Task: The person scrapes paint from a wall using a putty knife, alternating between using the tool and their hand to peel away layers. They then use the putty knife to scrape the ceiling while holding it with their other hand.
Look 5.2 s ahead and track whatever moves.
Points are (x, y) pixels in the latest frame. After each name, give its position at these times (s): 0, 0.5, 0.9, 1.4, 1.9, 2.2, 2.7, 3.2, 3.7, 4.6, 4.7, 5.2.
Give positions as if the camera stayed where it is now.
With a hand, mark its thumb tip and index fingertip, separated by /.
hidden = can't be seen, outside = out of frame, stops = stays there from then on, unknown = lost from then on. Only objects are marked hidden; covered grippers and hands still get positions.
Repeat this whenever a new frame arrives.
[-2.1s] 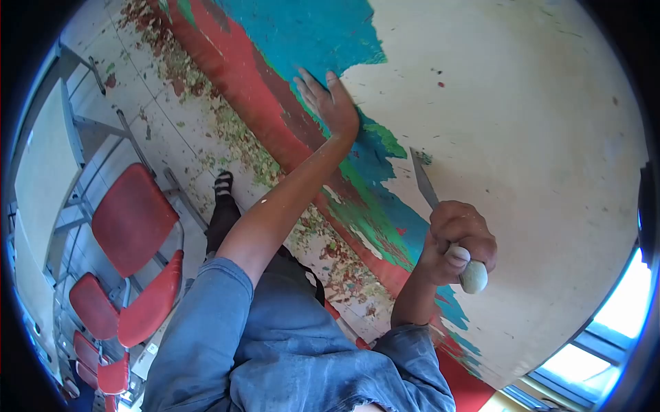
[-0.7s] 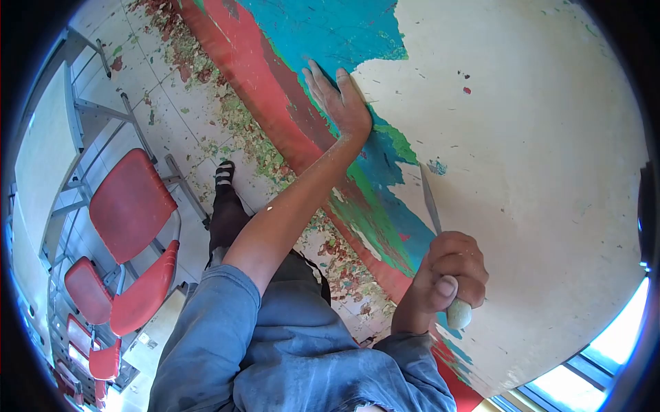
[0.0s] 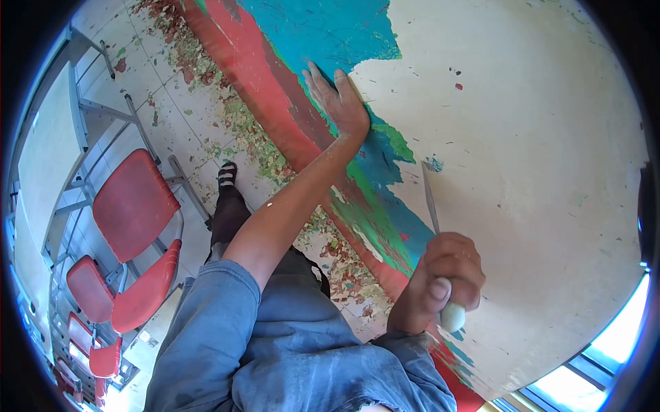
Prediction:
putty knife with pale handle: (436, 231) (429, 211) (428, 237) (436, 256) (428, 250) (433, 256) (424, 256) (423, 240) (416, 230) (423, 224) (420, 216) (400, 218)
left hand: (338, 74)/(309, 66) (339, 74)/(309, 62) (338, 73)/(309, 63) (339, 88)/(315, 84) unknown
right hand: (441, 288)/(443, 280) (431, 254)/(433, 255) (397, 268)/(415, 272) (430, 314)/(444, 290) (430, 301)/(433, 287) (426, 286)/(429, 280) (420, 295)/(422, 287) (429, 272)/(429, 267) (416, 282)/(420, 280) (426, 256)/(427, 256) (426, 245)/(428, 248) (391, 222)/(396, 231)

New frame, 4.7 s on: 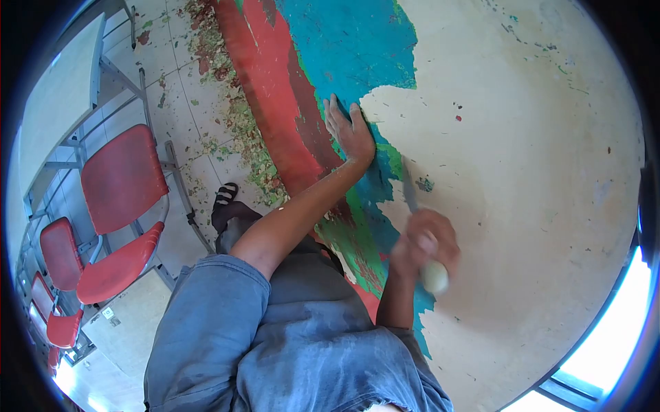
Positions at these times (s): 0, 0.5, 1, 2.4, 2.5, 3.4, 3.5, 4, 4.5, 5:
putty knife with pale handle: (417, 213) (402, 210) (411, 200) (387, 180) (406, 198) (388, 201) (403, 207) (386, 188) (397, 193) (385, 182)
right hand: (421, 236)/(420, 243) (395, 212)/(396, 223) (410, 206)/(413, 210) (397, 175)/(403, 185) (413, 197)/(419, 205) (413, 215)/(413, 218) (414, 220)/(413, 220) (401, 192)/(399, 200) (402, 221)/(402, 227) (391, 198)/(392, 208)

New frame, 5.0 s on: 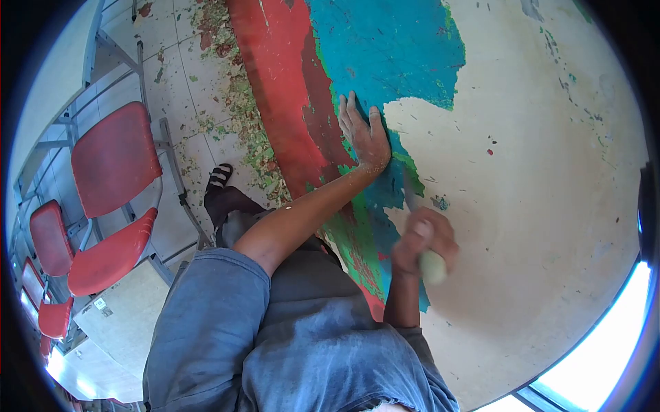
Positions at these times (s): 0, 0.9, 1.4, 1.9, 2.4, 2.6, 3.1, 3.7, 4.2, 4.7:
putty knife with pale handle: (415, 211) (422, 230) (439, 250) (434, 252) (435, 289) (423, 302) (432, 296) (491, 276) (556, 148) (548, 2)
right hand: (420, 230)/(418, 237) (419, 242)/(423, 245) (435, 276)/(432, 280) (440, 260)/(435, 262) (442, 286)/(437, 289) (426, 296)/(422, 300) (426, 339)/(432, 319) (491, 305)/(484, 292) (579, 259)/(548, 233) unknown

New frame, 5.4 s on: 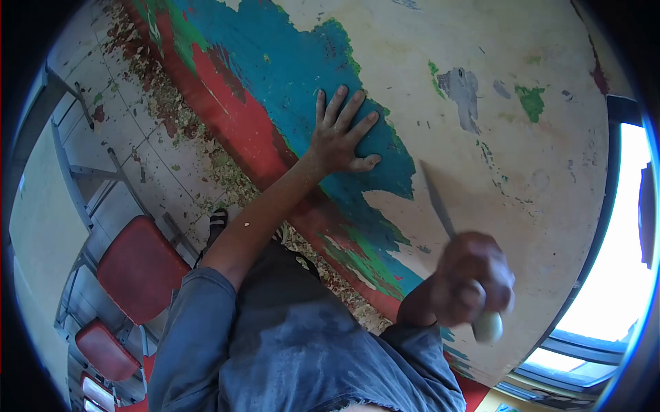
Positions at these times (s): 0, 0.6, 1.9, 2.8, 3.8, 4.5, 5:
putty knife with pale handle: (453, 235) (452, 234) (445, 225) (451, 235) (461, 242) (442, 237) (464, 248)
left hand: (382, 154)/(378, 111) (382, 157)/(379, 113) (382, 156)/(378, 113) (380, 179)/(360, 109) (376, 180)/(357, 111) (372, 180)/(358, 111) (370, 179)/(357, 112)
right hand: (471, 286)/(467, 288) (468, 295)/(476, 289) (484, 270)/(488, 281) (460, 268)/(456, 269) (467, 287)/(464, 288) (449, 270)/(446, 274) (475, 289)/(467, 285)

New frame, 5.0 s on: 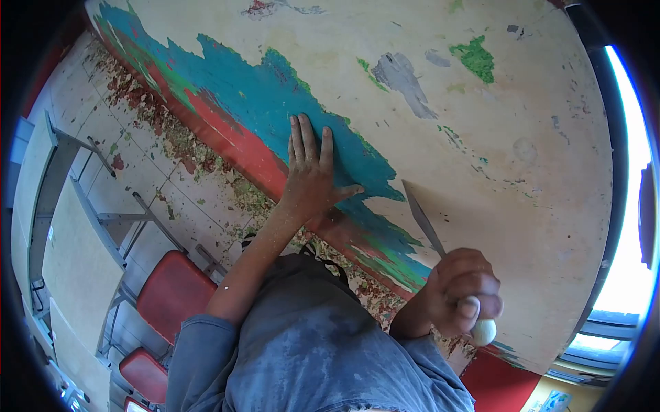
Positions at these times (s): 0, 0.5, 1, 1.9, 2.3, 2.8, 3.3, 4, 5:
putty knife with pale handle: (441, 251) (435, 247) (426, 239) (411, 233) (417, 238) (430, 247) (411, 235) (413, 236) (428, 277)
right hand: (455, 298)/(450, 292) (460, 292)/(454, 293) (458, 295)/(449, 298) (401, 264)/(417, 272) (410, 293)/(427, 295) (420, 297)/(441, 303) (385, 282)/(412, 288) (426, 249)/(418, 253) (475, 299)/(469, 299)

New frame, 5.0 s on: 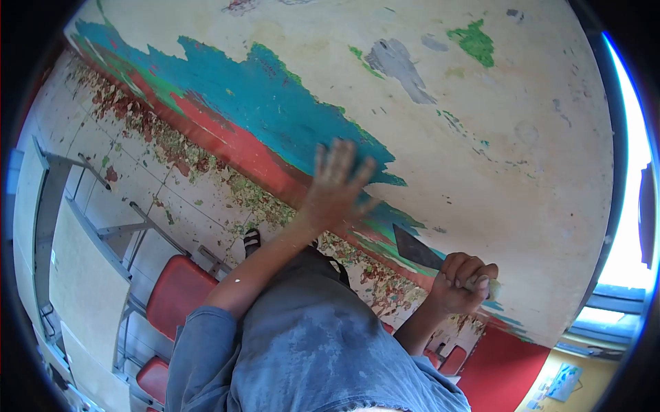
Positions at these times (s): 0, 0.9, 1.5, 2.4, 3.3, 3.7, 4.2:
putty knife with pale handle: (435, 262) (411, 286) (419, 252) (416, 234) (424, 241) (414, 234) (412, 236)
left hand: (378, 202)/(370, 155) (403, 234)/(415, 218) (413, 236)/(429, 214) (395, 210)/(410, 190) (405, 224)/(417, 198) (395, 214)/(412, 192) (391, 210)/(407, 189)
right hand: (483, 280)/(477, 280) (405, 335)/(432, 320) (426, 278)/(419, 247) (413, 266)/(418, 235) (420, 267)/(422, 239) (416, 264)/(419, 236) (413, 266)/(415, 238)

